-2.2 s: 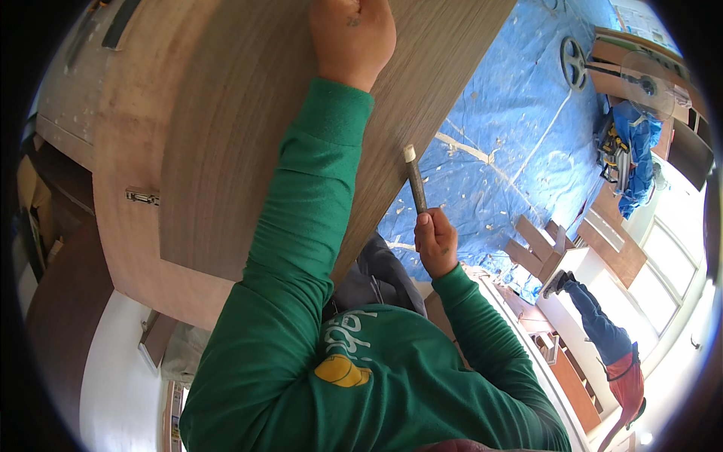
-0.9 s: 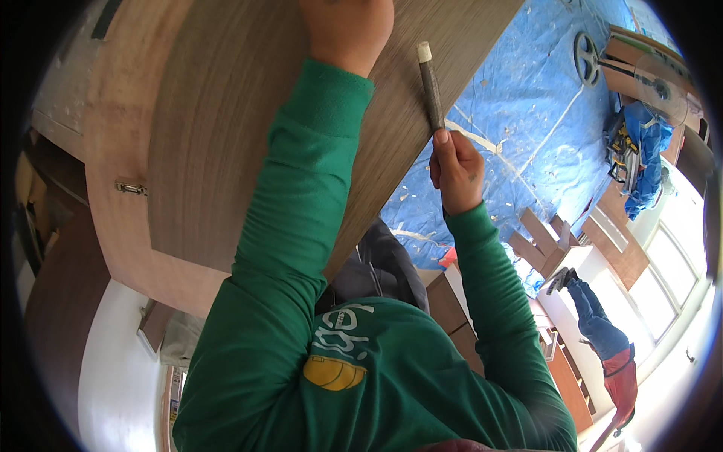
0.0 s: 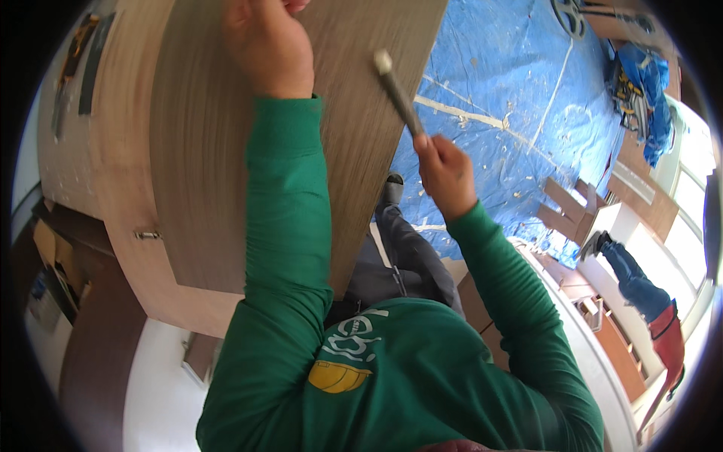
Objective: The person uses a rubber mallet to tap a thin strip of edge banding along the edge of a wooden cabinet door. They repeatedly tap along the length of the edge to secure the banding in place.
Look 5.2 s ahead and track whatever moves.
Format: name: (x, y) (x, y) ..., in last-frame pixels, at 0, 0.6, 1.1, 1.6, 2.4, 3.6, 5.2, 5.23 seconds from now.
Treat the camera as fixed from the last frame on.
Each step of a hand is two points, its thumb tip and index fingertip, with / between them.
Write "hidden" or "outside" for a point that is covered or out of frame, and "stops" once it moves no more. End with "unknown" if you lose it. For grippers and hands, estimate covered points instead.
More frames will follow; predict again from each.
metal file with black handle: (419, 134) (410, 145) (412, 90) (440, 92) (413, 156) (430, 113) (422, 145) (424, 149)
right hand: (416, 143)/(421, 169) (407, 142)/(413, 164) (415, 96)/(415, 127) (408, 76)/(428, 101) (410, 158)/(409, 179) (428, 110)/(424, 141) (423, 142)/(420, 156) (423, 150)/(421, 163)

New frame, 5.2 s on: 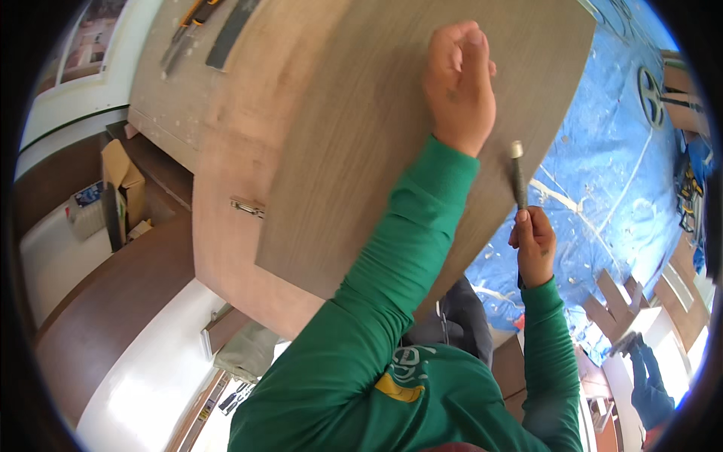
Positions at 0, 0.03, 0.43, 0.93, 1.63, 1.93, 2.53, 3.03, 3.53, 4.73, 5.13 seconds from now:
metal file with black handle: (522, 209) (523, 213) (519, 209) (501, 262) (475, 274) (485, 258) (482, 273) (512, 251) (497, 240) (502, 231) (506, 229)
left hand: (475, 32)/(473, 29) (475, 31)/(472, 28) (483, 21)/(485, 37) (485, 17)/(484, 24) (465, 62)/(479, 60) (457, 57)/(475, 54) (442, 54)/(469, 50) (439, 51)/(471, 50) (436, 53)/(466, 51) (440, 52)/(473, 52) (443, 55)/(472, 51)
right hand: (524, 207)/(517, 218) (523, 214)/(516, 224) (522, 210)/(510, 228) (494, 269)/(501, 247) (476, 286)/(473, 268) (484, 271)/(484, 253) (481, 282)/(480, 264) (500, 245)/(502, 229) (486, 229)/(487, 236) (502, 242)/(503, 219) (504, 242)/(507, 218)

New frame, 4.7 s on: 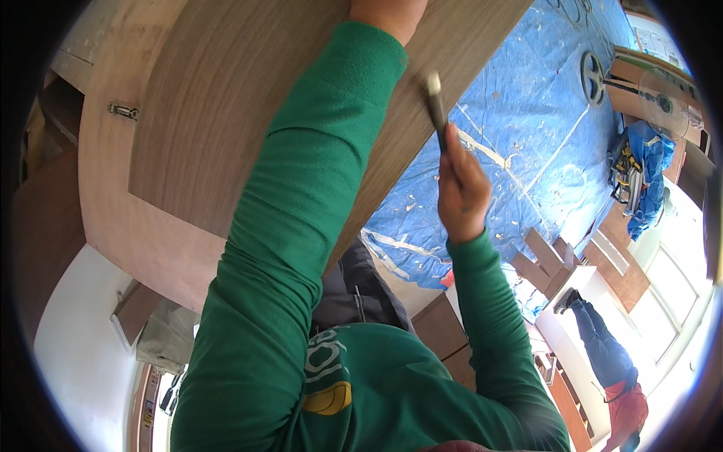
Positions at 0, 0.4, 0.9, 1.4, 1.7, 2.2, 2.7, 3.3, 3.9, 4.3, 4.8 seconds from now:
metal file with black handle: (444, 145) (448, 144) (461, 99) (455, 113) (467, 83) (483, 68) (427, 193) (420, 181) (441, 133) (436, 134) (465, 137)
right hand: (443, 160)/(446, 127) (445, 162)/(450, 129) (456, 119)/(465, 87) (450, 131)/(456, 98) (460, 105)/(469, 71) (479, 82)/(487, 52) (425, 208)/(428, 175) (423, 188)/(427, 154) (436, 150)/(442, 112) (433, 148)/(439, 111) (466, 139)/(473, 103)

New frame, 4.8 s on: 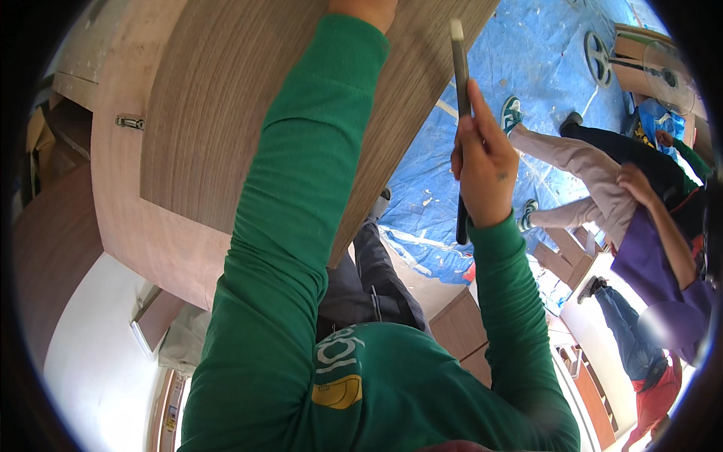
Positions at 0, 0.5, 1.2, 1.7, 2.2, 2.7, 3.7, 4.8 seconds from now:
metal file with black handle: (464, 119) (425, 170) (417, 202) (405, 219) (410, 182) (414, 149) (419, 189) (435, 111)
right hand: (465, 121)/(469, 84) (428, 182)/(426, 146) (421, 211)/(417, 180) (411, 231)/(405, 199) (409, 198)/(409, 163) (407, 165)/(414, 123) (422, 200)/(419, 170) (433, 124)/(441, 81)

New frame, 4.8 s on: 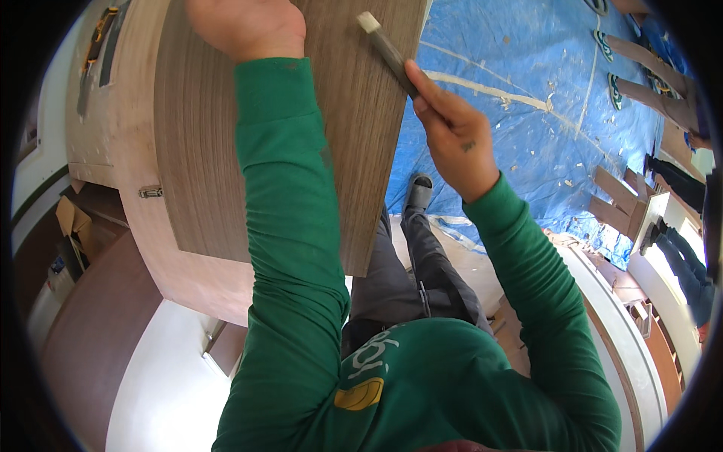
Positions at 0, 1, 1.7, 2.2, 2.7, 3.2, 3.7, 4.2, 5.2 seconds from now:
metal file with black handle: (417, 97) (435, 202) (411, 191) (426, 239) (424, 240) (409, 189) (404, 168) (414, 193) (485, 193)
left hand: outside outside outside (170, 7)/outside (169, 17)/outside (170, 14)/outside (172, 12)/outside (170, 13)/outside outside
right hand: (421, 111)/(409, 65) (434, 202)/(430, 213) (406, 196)/(414, 212) (420, 235)/(426, 244) (420, 239)/(428, 254) (406, 186)/(412, 207) (403, 177)/(409, 200) (410, 201)/(415, 223) (485, 176)/(479, 197)

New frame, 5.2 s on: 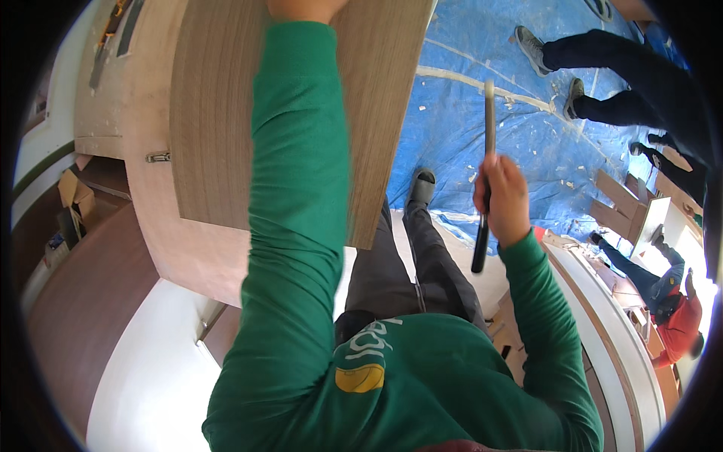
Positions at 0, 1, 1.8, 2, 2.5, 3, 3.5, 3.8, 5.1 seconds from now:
metal file with black handle: (489, 172) (487, 224) (421, 164) (419, 207) (420, 169) (422, 148) (413, 217) (485, 199) (411, 196)
left hand: outside (398, 230)/(418, 194) unknown
right hand: (490, 155)/(483, 176) (482, 214)/(474, 208) (406, 153)/(414, 169) (411, 196)/(420, 207) (408, 157)/(412, 175) (409, 144)/(413, 160) (404, 216)/(409, 222) (481, 187)/(473, 182) (413, 197)/(404, 162)

